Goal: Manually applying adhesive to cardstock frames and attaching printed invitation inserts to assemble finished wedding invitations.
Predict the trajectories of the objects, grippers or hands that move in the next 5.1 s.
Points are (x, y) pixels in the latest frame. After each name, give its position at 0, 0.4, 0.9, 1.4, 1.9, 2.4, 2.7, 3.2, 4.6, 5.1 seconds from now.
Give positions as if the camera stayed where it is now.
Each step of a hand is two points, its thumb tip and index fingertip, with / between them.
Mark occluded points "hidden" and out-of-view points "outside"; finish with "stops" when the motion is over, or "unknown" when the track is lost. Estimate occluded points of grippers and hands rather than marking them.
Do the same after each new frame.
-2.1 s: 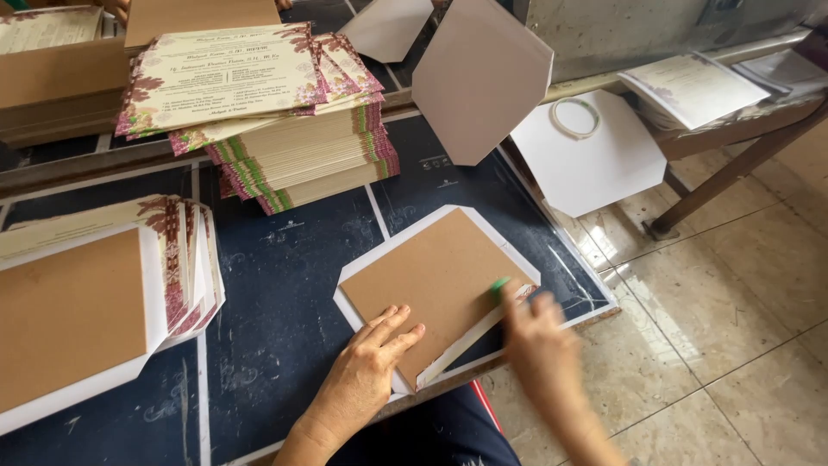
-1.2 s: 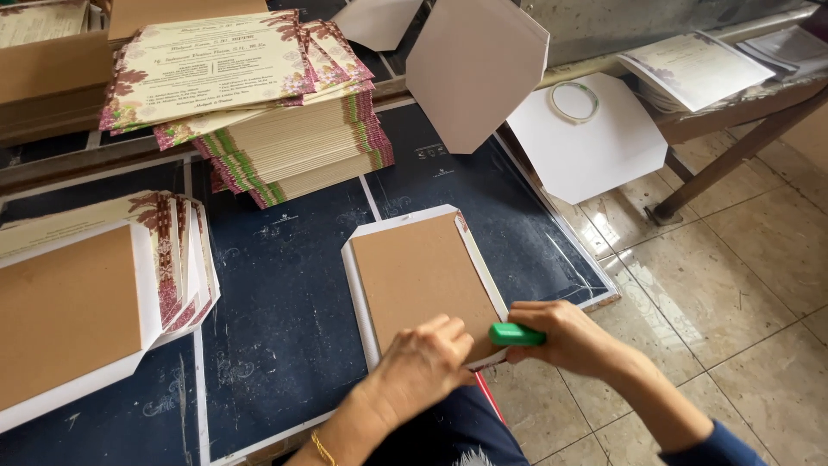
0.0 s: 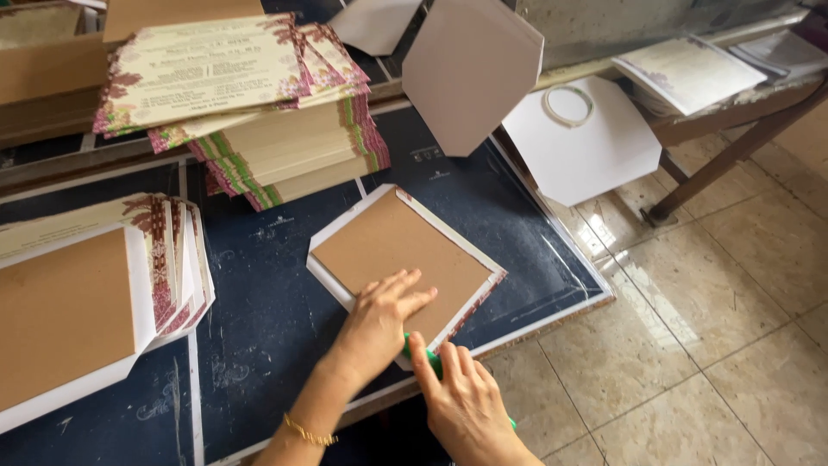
green marker: (427, 359) (481, 393) (550, 287) (540, 270) (428, 351) (401, 390) (478, 404) (510, 332) hidden hidden
floral invitation with cardboard backing: (404, 269) (417, 307) (424, 311) (418, 304) (408, 285) (407, 290) (426, 314) (430, 299) (406, 269) (370, 281)
left hand: (403, 326)/(435, 291) (420, 331)/(387, 307) (464, 374)/(441, 363) (462, 351)/(451, 306) (426, 367)/(410, 310) (389, 299)/(402, 290) (412, 334)/(382, 303) (463, 398)/(447, 355) (501, 350)/(469, 307) (323, 334)/(269, 286)
right hand: (439, 379)/(415, 335) (473, 402)/(481, 369) (534, 307)/(556, 305) (544, 283)/(543, 257) (457, 375)/(425, 333) (422, 407)/(382, 365) (473, 404)/(473, 380) (497, 360)/(512, 340) (391, 454)/(387, 449) outside/(426, 441)

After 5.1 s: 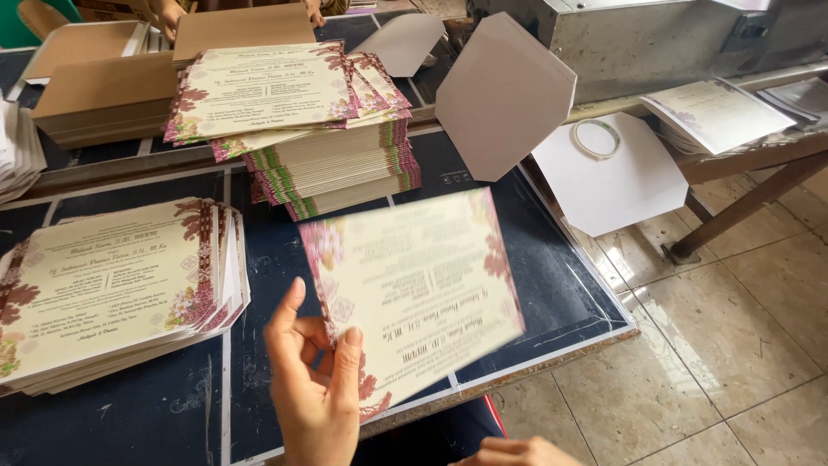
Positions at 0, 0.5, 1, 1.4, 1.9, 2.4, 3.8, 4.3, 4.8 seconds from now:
green marker: hidden (354, 292) (500, 324) (409, 392) (540, 276) (529, 254) (308, 331) (354, 314) (577, 319)
floral invitation with cardboard backing: (414, 295) (427, 335) (420, 336) (424, 332) (440, 359) (267, 75) (253, 91) stops
floral invitation with cardboard backing: hidden hidden hidden hidden hidden hidden hidden (229, 333) (477, 328)
floral invitation with cardboard backing: (109, 285) (109, 285) (109, 285) (109, 285) (109, 285) (109, 285) (166, 329) (117, 313) (101, 343)
left hand: (358, 343)/(309, 293) (373, 422)/(335, 336) (372, 424)/(341, 344) (333, 404)/(319, 331) (415, 353)/(388, 307) (213, 121)/(227, 136) (233, 328)/(233, 346) (105, 299)/(109, 308) unknown
right hand: outside/(451, 457) (381, 299)/(359, 284) (510, 329)/(499, 309) (343, 366)/(327, 332) (545, 293)/(545, 270) (528, 267)/(536, 249) (263, 354)/(275, 356) (334, 344)/(347, 347) (569, 337)/(582, 343)

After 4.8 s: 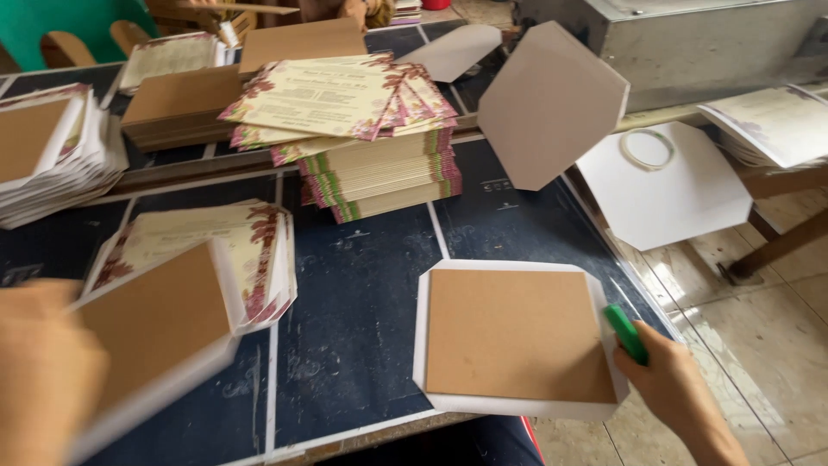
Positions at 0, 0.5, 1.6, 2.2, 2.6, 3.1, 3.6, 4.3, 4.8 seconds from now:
green marker: (626, 334) (643, 337) (483, 370) (459, 428) (572, 415) (603, 308) (501, 354) (503, 401) (582, 390)
floral invitation with cardboard backing: (517, 337) (489, 340) (475, 303) (481, 318) (491, 330) (463, 298) (461, 290) (471, 303) (470, 357)
floral invitation with cardboard backing: (176, 326) (158, 348) stops
right hand: (617, 352)/(630, 359) (642, 348)/(636, 322) (530, 395)/(500, 348) (460, 442)/(462, 404) (564, 416)/(557, 387) (591, 329)/(592, 307) (536, 363)/(513, 332) (494, 425)/(501, 374) (575, 393)/(578, 380)

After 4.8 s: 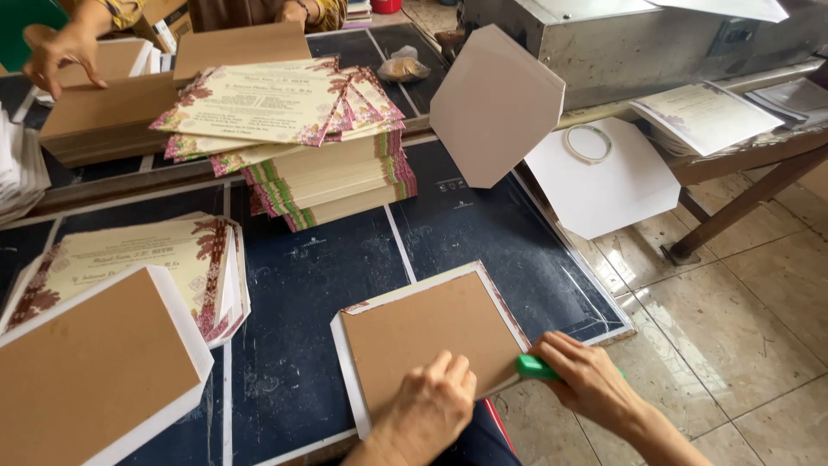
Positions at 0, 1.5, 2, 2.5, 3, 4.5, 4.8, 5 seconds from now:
green marker: (537, 369) (487, 280) (465, 419) (513, 369) (485, 335) hidden hidden (448, 358)
floral invitation with cardboard backing: (430, 347) (414, 299) (435, 318) (439, 315) (420, 285) (453, 336) (397, 309) (398, 341)
left hand: (460, 391)/(459, 391) (413, 359)/(419, 324) (388, 329)/(385, 302) (468, 392)/(458, 385) (474, 344)/(452, 292) (493, 392)/(498, 373) (333, 355)/(271, 304) (348, 400)/(297, 333)
right hand: (530, 372)/(533, 360) (497, 310)/(481, 282) (457, 437)/(462, 381) (512, 367)/(515, 363) (506, 341)/(493, 317) unknown

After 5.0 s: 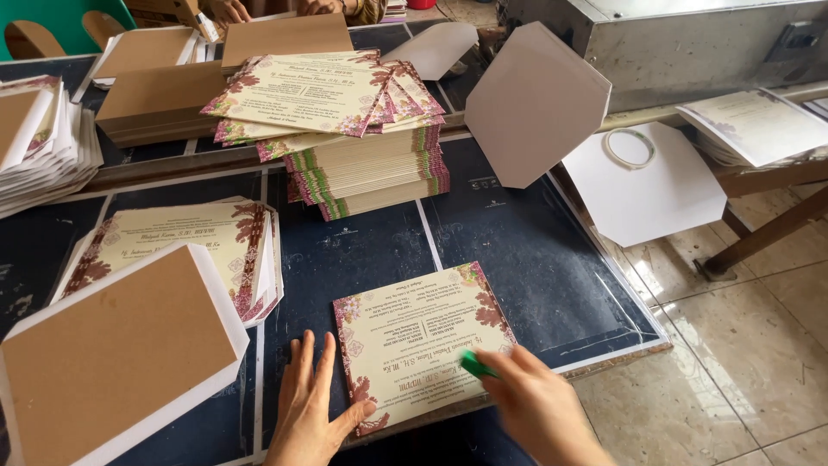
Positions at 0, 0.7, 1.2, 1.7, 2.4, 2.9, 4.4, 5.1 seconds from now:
green marker: (476, 365) (508, 379) (390, 288) (549, 263) (549, 263) (549, 265) (446, 352) (497, 431)
floral invitation with cardboard backing: (424, 344) (427, 347) (428, 352) (424, 291) (332, 107) stops
floral invitation with cardboard backing: (122, 353) (122, 353) (122, 353) (122, 353) (114, 369) (383, 360) (421, 287) (449, 332)
left hand: (374, 401)/(327, 331) (377, 433)/(352, 346) (407, 382)/(386, 298) (376, 261)/(380, 285) (238, 324)/(199, 310) (423, 440)/(425, 447) (435, 374)/(437, 336) (410, 332)/(387, 308)
right hand: (472, 393)/(459, 368) (522, 380)/(504, 355) (412, 289)/(394, 273) (550, 276)/(559, 257) (553, 277)/(560, 260) (554, 278)/(555, 255) (489, 374)/(460, 332) (508, 419)/(498, 403)

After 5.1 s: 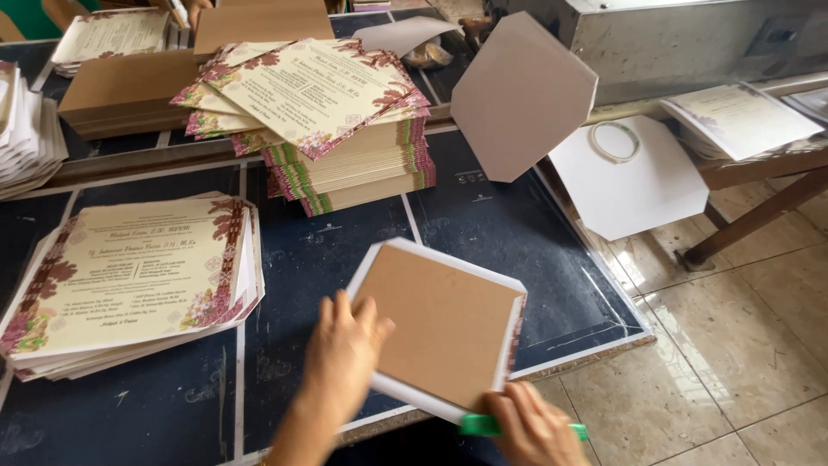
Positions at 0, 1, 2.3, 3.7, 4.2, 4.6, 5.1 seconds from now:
green marker: (484, 425) (513, 279) (533, 400) (454, 355) (535, 410) (563, 340) (521, 320)
floral invitation with cardboard backing: (435, 326) (429, 297) (459, 329) (435, 290) (467, 333) (466, 328) (453, 308)
left hand: (396, 327)/(372, 302) (465, 356)/(455, 297) (468, 391)/(467, 384) (441, 333)/(464, 311) (441, 373)/(402, 317) (489, 410)/(473, 370) (492, 357)/(479, 296)
right hand: (495, 412)/(485, 397) (519, 296)/(515, 274) (534, 398)/(524, 378) (491, 386)/(466, 335) (538, 406)/(532, 388) (549, 371)/(559, 348) (531, 334)/(521, 314)

